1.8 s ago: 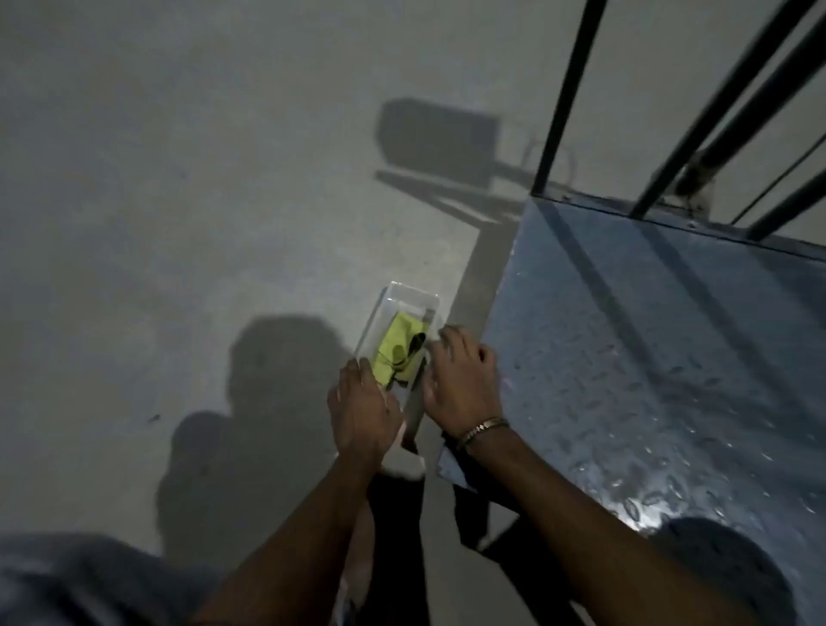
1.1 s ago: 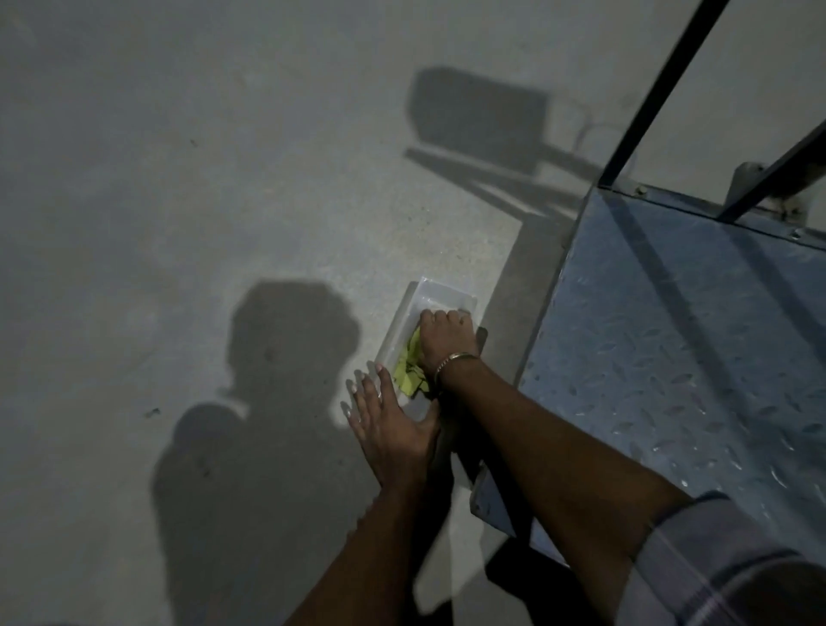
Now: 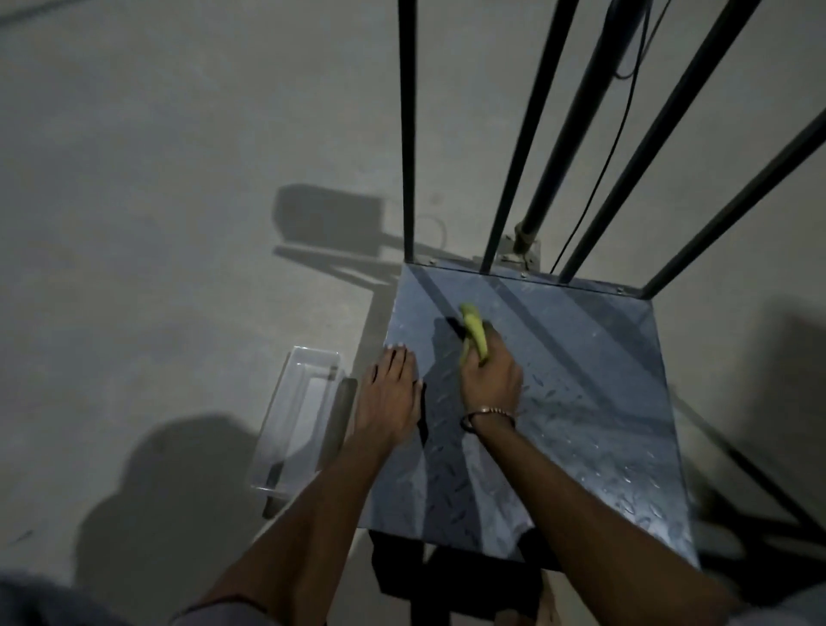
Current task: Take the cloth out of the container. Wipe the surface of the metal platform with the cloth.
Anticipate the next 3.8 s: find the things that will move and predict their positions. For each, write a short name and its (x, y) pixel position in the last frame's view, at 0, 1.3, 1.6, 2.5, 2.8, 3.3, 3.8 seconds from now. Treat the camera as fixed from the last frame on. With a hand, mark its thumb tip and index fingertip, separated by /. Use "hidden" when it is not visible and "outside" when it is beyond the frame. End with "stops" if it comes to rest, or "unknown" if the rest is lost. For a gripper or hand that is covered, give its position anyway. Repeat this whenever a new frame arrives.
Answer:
yellow-green cloth: (475, 332) (448, 282) (478, 283) (548, 288) (557, 291) (588, 295) (614, 296)
left hand: (417, 380)/(405, 357) (419, 356)/(415, 334) (419, 356)/(415, 331) (466, 362)/(458, 345) stops
right hand: (475, 347)/(483, 324) (429, 300)/(430, 284) (461, 309)/(467, 287) (522, 309)/(539, 289) (547, 308)/(556, 288) (557, 317)/(579, 294) (588, 317)/(603, 298)

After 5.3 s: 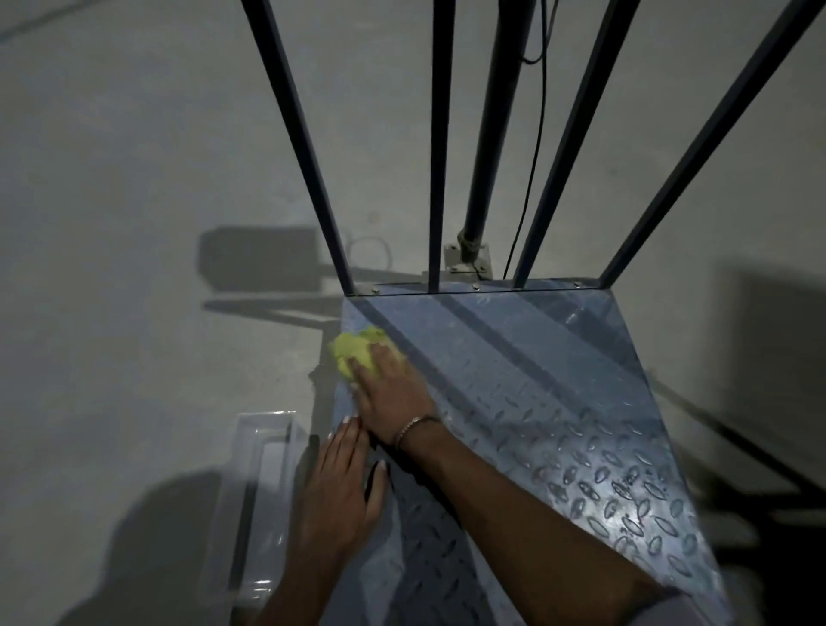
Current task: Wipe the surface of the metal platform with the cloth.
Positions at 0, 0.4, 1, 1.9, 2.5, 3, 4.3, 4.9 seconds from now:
yellow-green cloth: (361, 351) (430, 340) (448, 357) (583, 350) (643, 349) (339, 428) (567, 416) (583, 427)
left hand: (379, 461)/(365, 425) (378, 461)/(366, 421) (379, 462)/(365, 424) (380, 462)/(364, 422) (379, 463)/(365, 424) (357, 517)/(335, 474) (363, 503)/(349, 469) (366, 503)/(349, 469)
right hand: (358, 384)/(354, 355) (415, 374)/(420, 343) (444, 397)/(441, 365) (563, 382)/(573, 352) (643, 365)/(644, 364) (333, 471)/(327, 436) (540, 461)/(554, 420) (587, 493)/(578, 436)

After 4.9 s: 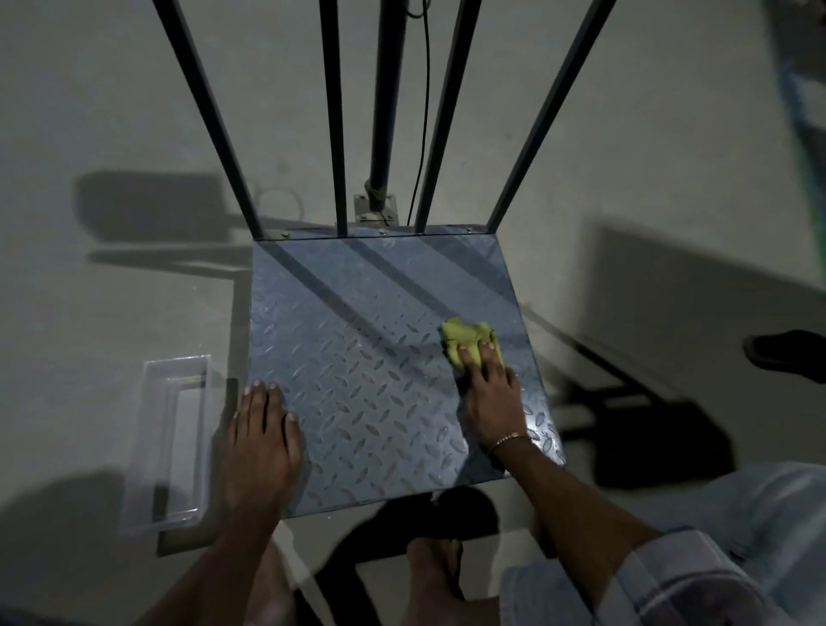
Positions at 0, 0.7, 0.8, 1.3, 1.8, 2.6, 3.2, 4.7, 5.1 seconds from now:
yellow-green cloth: (469, 342) (318, 363) (266, 389) (303, 408) (368, 405) (453, 397) (451, 397) (444, 429) (479, 429)
left hand: (285, 418)/(268, 394) (271, 450)/(250, 425) (263, 479)/(241, 447) (252, 468)/(244, 439) (299, 447)/(283, 418) (300, 448)/(283, 418) (303, 449)/(286, 415) (342, 433)/(327, 405) (349, 433)/(341, 401)
right hand: (470, 391)/(465, 350) (311, 408)/(310, 381) (257, 435)/(257, 401) (305, 462)/(300, 424) (379, 459)/(369, 412) (444, 442)/(449, 405) (421, 456)/(441, 412) (429, 484)/(442, 439) (462, 478)/(477, 439)

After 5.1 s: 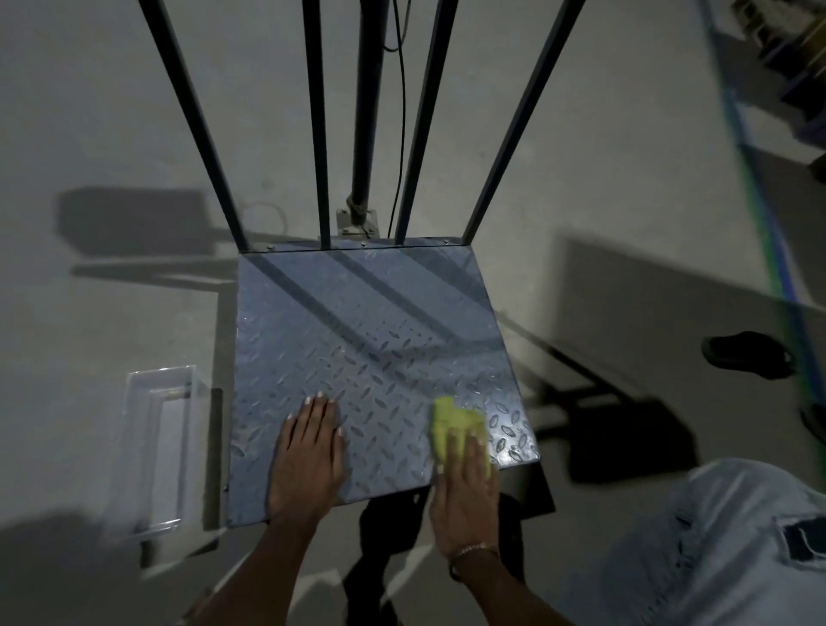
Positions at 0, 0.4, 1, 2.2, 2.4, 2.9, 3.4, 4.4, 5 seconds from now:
yellow-green cloth: (458, 427) (498, 425) (516, 383) (472, 256) (470, 244) (432, 232) (425, 230) (434, 223) (440, 231)
left hand: (335, 435)/(326, 405) (336, 435)/(328, 406) (337, 434)/(327, 405) (393, 342)/(377, 317) stops
right hand: (443, 475)/(456, 437) (485, 468)/(495, 434) (507, 415)/(522, 386) (466, 290)/(473, 259) (473, 275)/(474, 247) (431, 265)/(420, 237) (432, 254)/(422, 233) (443, 230)/(440, 229) (447, 260)/(446, 236)

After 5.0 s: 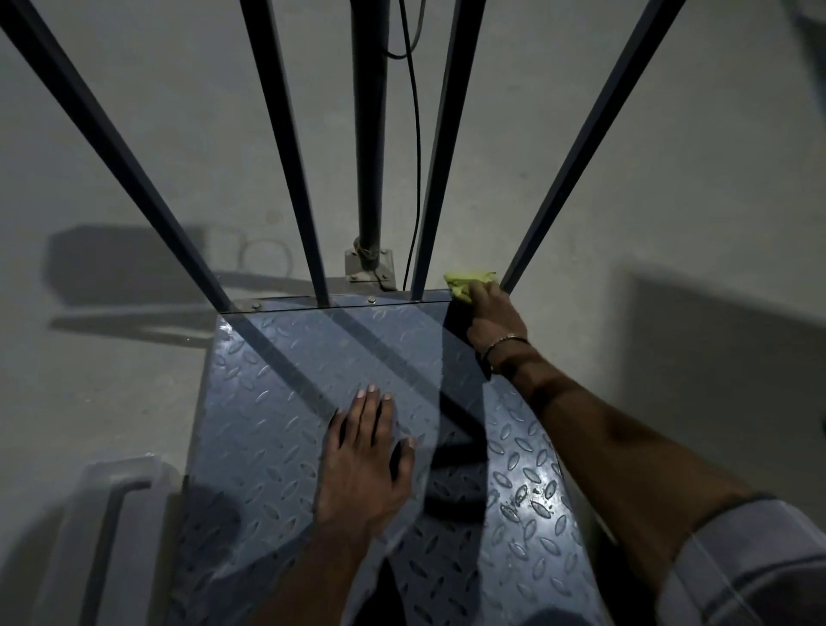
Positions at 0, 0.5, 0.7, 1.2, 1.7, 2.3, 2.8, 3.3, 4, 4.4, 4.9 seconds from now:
yellow-green cloth: (469, 283) (457, 289) (408, 306) (383, 281) (381, 283) (363, 283) (339, 288) (359, 295) (260, 292) (242, 291) (239, 290)
left hand: (402, 439)/(381, 399) (406, 441)/(383, 400) (403, 452)/(381, 401) (312, 431)/(280, 390) (310, 432)/(278, 393) (308, 432)/(276, 394) (309, 432)/(277, 394) (309, 432)/(278, 395) (293, 431)/(255, 394) (290, 423)/(253, 396) (290, 424)/(253, 397)
right hand: (477, 321)/(477, 289) (466, 317)/(465, 300) (412, 331)/(413, 326) (373, 326)/(385, 302) (385, 318)/(379, 292) (348, 305)/(349, 297) (349, 306)/(339, 294) (354, 331)/(347, 300) (256, 327)/(249, 317) (245, 323)/(240, 315) (243, 316)/(228, 303)

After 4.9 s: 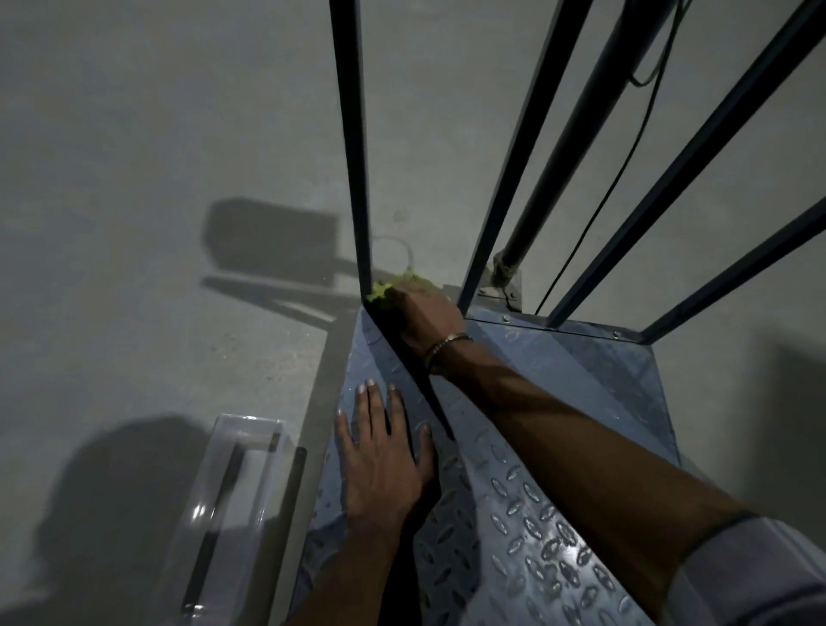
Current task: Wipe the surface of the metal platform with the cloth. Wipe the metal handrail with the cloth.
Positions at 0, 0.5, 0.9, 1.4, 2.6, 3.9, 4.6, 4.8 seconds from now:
yellow-green cloth: (398, 287) (400, 306) (371, 57) outside outside outside outside outside
left hand: (423, 426)/(388, 390) (425, 426)/(390, 385) (408, 398)/(377, 364) outside outside outside outside outside
right hand: (398, 312)/(385, 297) (404, 334)/(382, 314) (498, 66)/(406, 53) outside outside outside outside outside

